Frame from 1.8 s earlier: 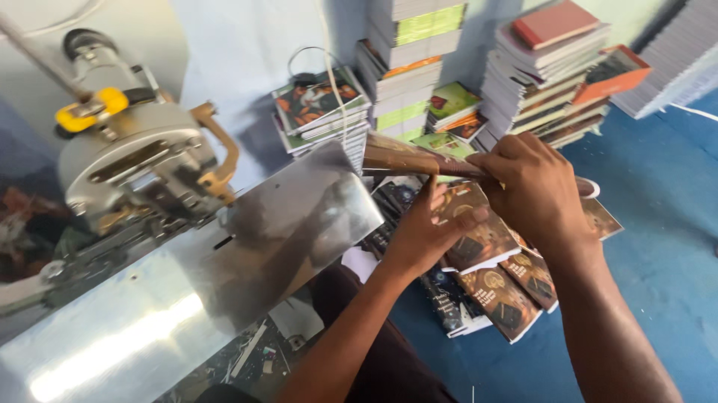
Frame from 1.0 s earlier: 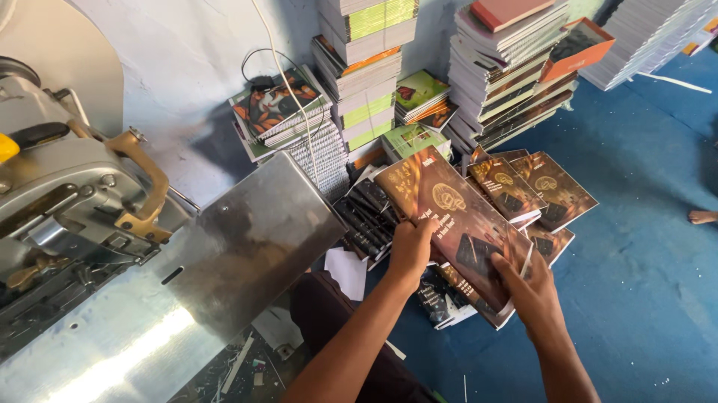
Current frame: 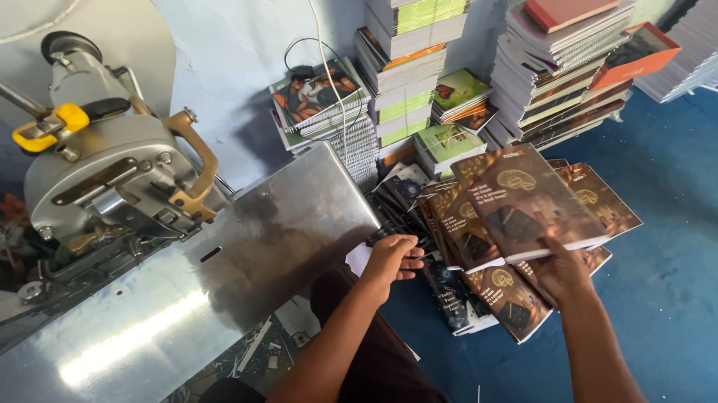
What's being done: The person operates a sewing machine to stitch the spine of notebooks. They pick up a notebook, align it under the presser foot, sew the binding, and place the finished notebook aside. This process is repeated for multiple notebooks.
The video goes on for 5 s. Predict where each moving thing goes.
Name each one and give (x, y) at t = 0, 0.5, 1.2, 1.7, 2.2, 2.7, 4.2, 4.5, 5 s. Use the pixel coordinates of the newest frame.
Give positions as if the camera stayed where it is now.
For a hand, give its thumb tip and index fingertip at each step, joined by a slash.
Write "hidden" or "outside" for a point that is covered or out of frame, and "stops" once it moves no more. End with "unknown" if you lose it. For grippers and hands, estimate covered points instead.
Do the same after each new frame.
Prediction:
brown notebook with brain cover: (533, 203) (375, 267) stops
left hand: (412, 240)/(417, 241) (403, 240)/(408, 240) (284, 266)/(289, 253) (134, 336)/(117, 321) outside outside outside outside outside
right hand: (548, 233)/(549, 231) (514, 275)/(505, 277) (444, 199)/(440, 187) (299, 236)/(293, 213) (108, 352)/(62, 333) (23, 381)/outside outside outside outside

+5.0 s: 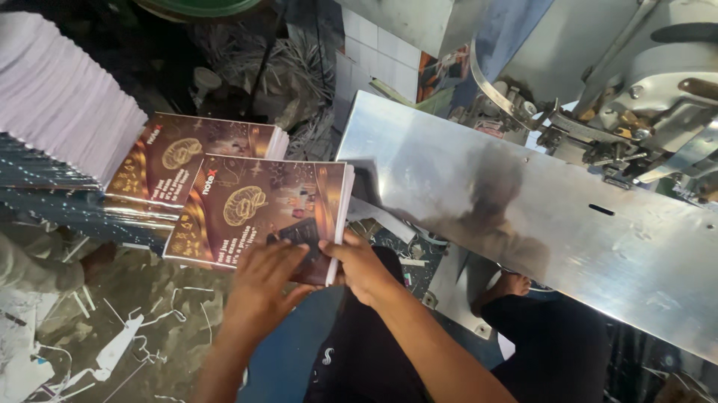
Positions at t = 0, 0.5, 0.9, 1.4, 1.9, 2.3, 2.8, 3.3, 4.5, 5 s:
brown notebook with brain cover: (260, 215) (359, 237) (400, 233) (403, 230) (391, 218) (375, 213) (375, 207) (361, 197) (404, 165) (408, 168)
left hand: (311, 288)/(303, 248) (309, 191)/(289, 137) (351, 181)/(353, 156) (334, 167)/(330, 148) (312, 226)/(313, 213) (292, 227)/(290, 214) (278, 219)/(280, 203) (256, 187)/(261, 175) (340, 100)/(342, 98) (352, 107)/(346, 104)
right hand: (323, 241)/(317, 233) (427, 273)/(416, 250) (468, 275)/(458, 249) (474, 277)/(464, 254) (469, 264)/(457, 241) (472, 261)/(476, 218) (464, 306)/(457, 274) (453, 300)/(440, 283) (483, 150)/(476, 157) (482, 150)/(503, 177)

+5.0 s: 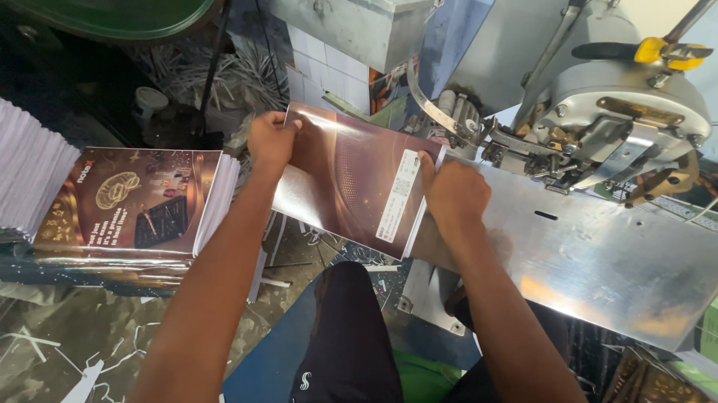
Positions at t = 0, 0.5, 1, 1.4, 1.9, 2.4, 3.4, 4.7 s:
brown notebook with brain cover: (355, 179) (370, 185) (377, 187) (379, 189) (405, 198) (446, 209) (479, 217) (480, 218)
left hand: (297, 123)/(291, 121) (310, 128)/(298, 126) (319, 133)/(311, 102) (323, 137)/(321, 107) (347, 142)/(345, 111) (386, 151)/(382, 114) (418, 162)/(416, 128) (423, 161)/(420, 126)
right hand: (420, 156)/(445, 180) (436, 167)/(457, 191) (446, 168)/(464, 191) (447, 170)/(465, 191) (478, 176)/(496, 198) (527, 186)/(545, 210) (569, 202)/(594, 182) (579, 208)/(592, 194)

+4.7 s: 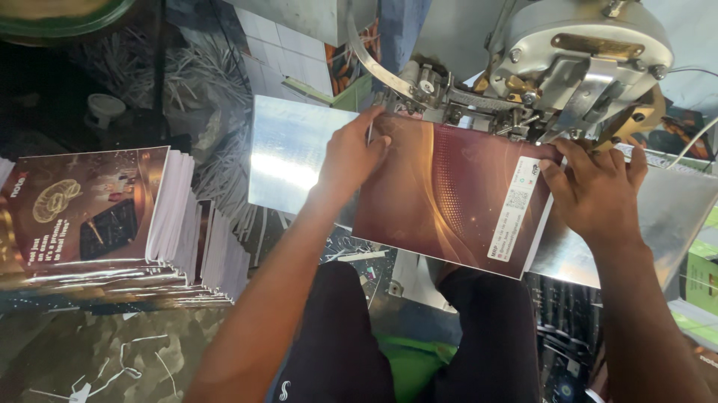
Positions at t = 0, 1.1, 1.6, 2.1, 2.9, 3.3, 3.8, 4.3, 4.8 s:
brown notebook with brain cover: (452, 193) (509, 207) (514, 209) (548, 220) (575, 225) (575, 224) (579, 225) (584, 230) (609, 233)
left hand: (387, 139)/(380, 102) (437, 156)/(434, 119) (444, 163)/(443, 129) (473, 171)/(478, 140) (499, 182)/(504, 149) (500, 183)/(505, 151) (504, 184)/(507, 150) (506, 188)/(509, 154) (516, 221)/(527, 188)
right hand: (551, 171)/(562, 155) (613, 185)/(626, 167) (614, 186)/(625, 166) (589, 176)/(600, 148) (555, 174)/(559, 147) (555, 177)/(561, 151) (557, 178)/(563, 150) (565, 183)/(567, 149) (628, 220)/(640, 145)

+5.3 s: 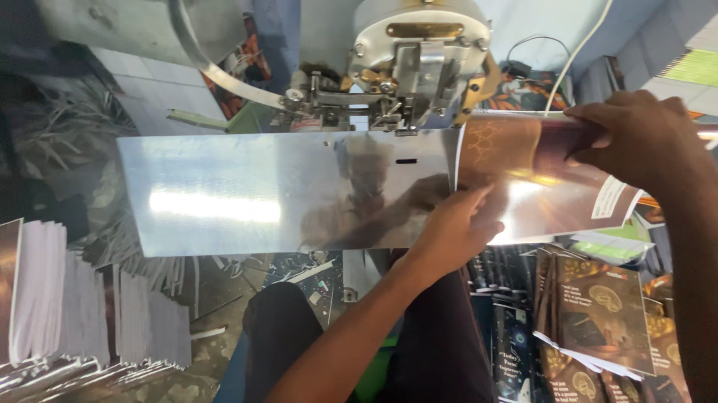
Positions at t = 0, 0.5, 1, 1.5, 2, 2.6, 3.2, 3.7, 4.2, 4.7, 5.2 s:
brown notebook with brain cover: (544, 177) (668, 108) (600, 160) (565, 162) (560, 178) (568, 180) (616, 188) (706, 249) (635, 323) (616, 302) (588, 303)
left hand: (502, 228)/(490, 184) (672, 155)/(647, 123) (540, 170)/(547, 174) (504, 166)/(512, 179) (495, 177)/(503, 187) (520, 206)/(513, 207) (528, 200)/(514, 213) (511, 204)/(503, 201) (507, 206)/(504, 203) stops
right hand: (577, 161)/(576, 115) outside (583, 193)/(572, 164) (524, 210)/(530, 173) (592, 247)/(596, 248) (555, 258)/(559, 239) (593, 268)/(601, 245) (665, 305)/(677, 295) (622, 334)/(620, 332) (614, 323)/(607, 325) (639, 307)/(624, 310)

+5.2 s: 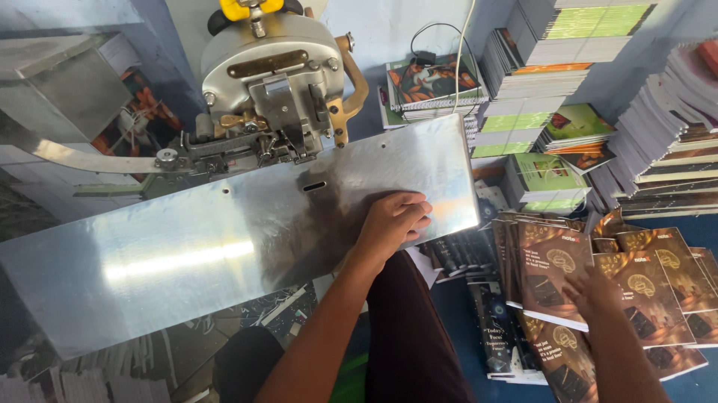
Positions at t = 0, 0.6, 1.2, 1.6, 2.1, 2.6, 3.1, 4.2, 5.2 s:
left hand: (423, 207)/(426, 201) (383, 215)/(385, 199) (231, 244)/(227, 225) (154, 294)/(142, 273) outside outside outside outside outside
right hand: (590, 259)/(580, 264) (510, 166)/(513, 150) (290, 207)/(278, 187) (276, 201)/(264, 191) (274, 205)/(261, 194) (267, 209)/(256, 194) (266, 213)/(259, 193) outside (130, 366)/(118, 337)

